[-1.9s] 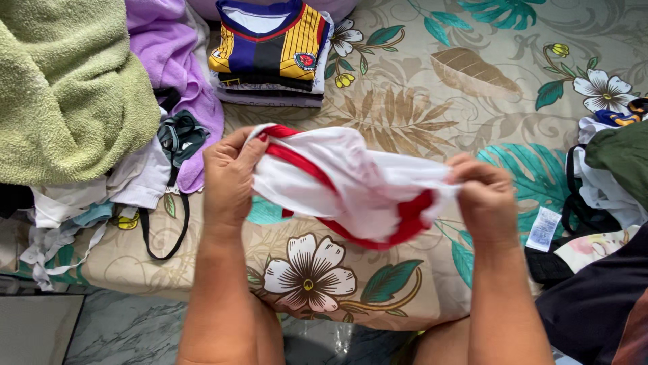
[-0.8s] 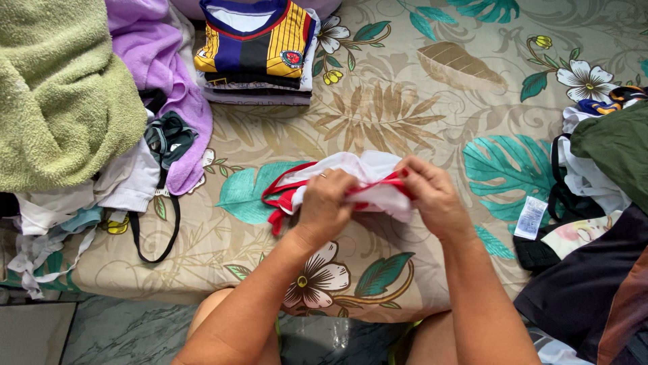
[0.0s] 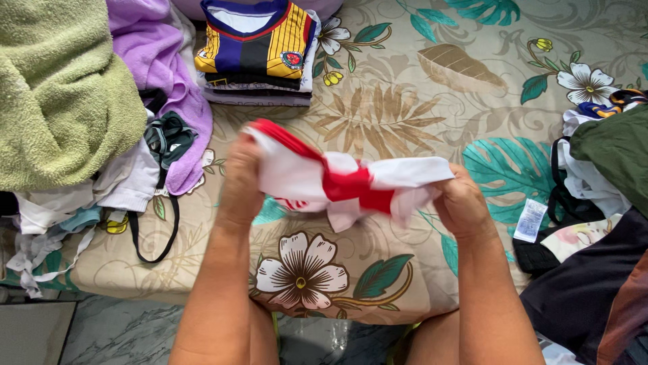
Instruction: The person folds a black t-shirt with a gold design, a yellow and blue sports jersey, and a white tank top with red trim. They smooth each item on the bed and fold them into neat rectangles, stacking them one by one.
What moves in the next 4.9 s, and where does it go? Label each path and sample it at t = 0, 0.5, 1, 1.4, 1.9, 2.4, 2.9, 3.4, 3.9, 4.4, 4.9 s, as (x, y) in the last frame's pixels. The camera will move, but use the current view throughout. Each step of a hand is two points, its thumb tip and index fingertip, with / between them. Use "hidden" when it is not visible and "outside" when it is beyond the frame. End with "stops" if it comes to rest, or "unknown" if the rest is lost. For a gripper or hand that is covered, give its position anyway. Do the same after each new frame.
white tank top with red trim: (346, 185) (348, 188) (368, 190) (379, 205) (374, 181) (360, 192) (360, 187) (359, 189) (415, 73) (353, 204) (356, 214)
left hand: (268, 144)/(275, 130) (306, 189)/(337, 171) (350, 194)/(367, 187) (334, 203)/(364, 177) (279, 177)/(297, 146) (296, 152)/(316, 156) (290, 159)/(301, 152) (291, 172)/(293, 155) (254, 58)/(253, 52) (289, 281)/(293, 264) (328, 150)/(321, 148)
right hand: (427, 167)/(414, 167) (401, 176)/(394, 188) (410, 171)/(400, 169) (440, 183)/(404, 155) (499, 152)/(483, 146) (443, 165)/(440, 157) (450, 154)/(446, 150) (455, 160)/(460, 148) (534, 83)/(572, 53) (417, 254)/(406, 254) (385, 163)/(389, 148)

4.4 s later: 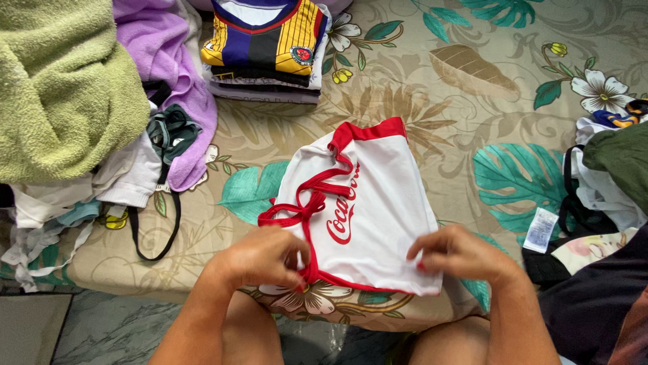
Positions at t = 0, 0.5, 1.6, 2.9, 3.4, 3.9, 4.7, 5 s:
white tank top with red trim: (362, 208) (364, 217) (363, 211) (362, 142) (353, 166) (355, 167) (358, 165) (355, 179)
left hand: (296, 284)/(300, 267) (338, 151)/(330, 149) (300, 149)/(288, 135) (282, 100)/(294, 65) (272, 195)/(296, 178) (312, 176)/(319, 170) (312, 117)/(305, 109) (292, 182)/(299, 180)
right hand: (426, 260)/(415, 260) (395, 165)/(399, 151) (402, 163)/(410, 140) (438, 109)/(432, 79) (429, 221)/(418, 193) (400, 180)/(397, 167) (422, 137)/(420, 133) (453, 175)/(444, 165)

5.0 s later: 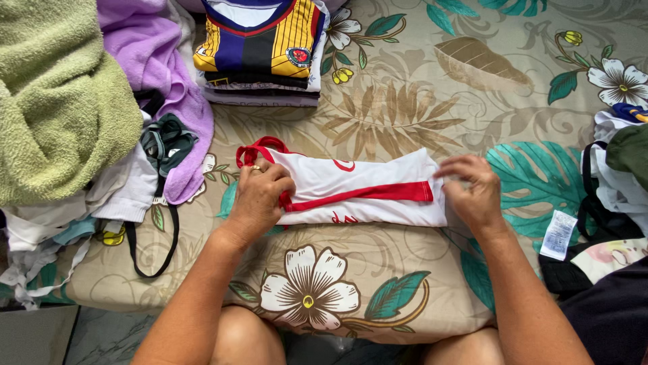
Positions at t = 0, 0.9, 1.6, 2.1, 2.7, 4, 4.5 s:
white tank top with red trim: (349, 190) (348, 190) (348, 193) (346, 193) (344, 193) (315, 189) (313, 189)
left hand: (284, 196)/(291, 194) (324, 207)/(321, 169) (324, 197)/(322, 166) (323, 192)/(320, 163) (335, 201)/(316, 166) (350, 209)/(329, 180) (305, 191)/(313, 181)
right hand: (451, 181)/(441, 171) (413, 186)/(423, 182) (411, 188)/(408, 183) (426, 211)/(418, 208) (403, 192)/(434, 172) (362, 199)/(371, 155) (350, 201)/(344, 190)

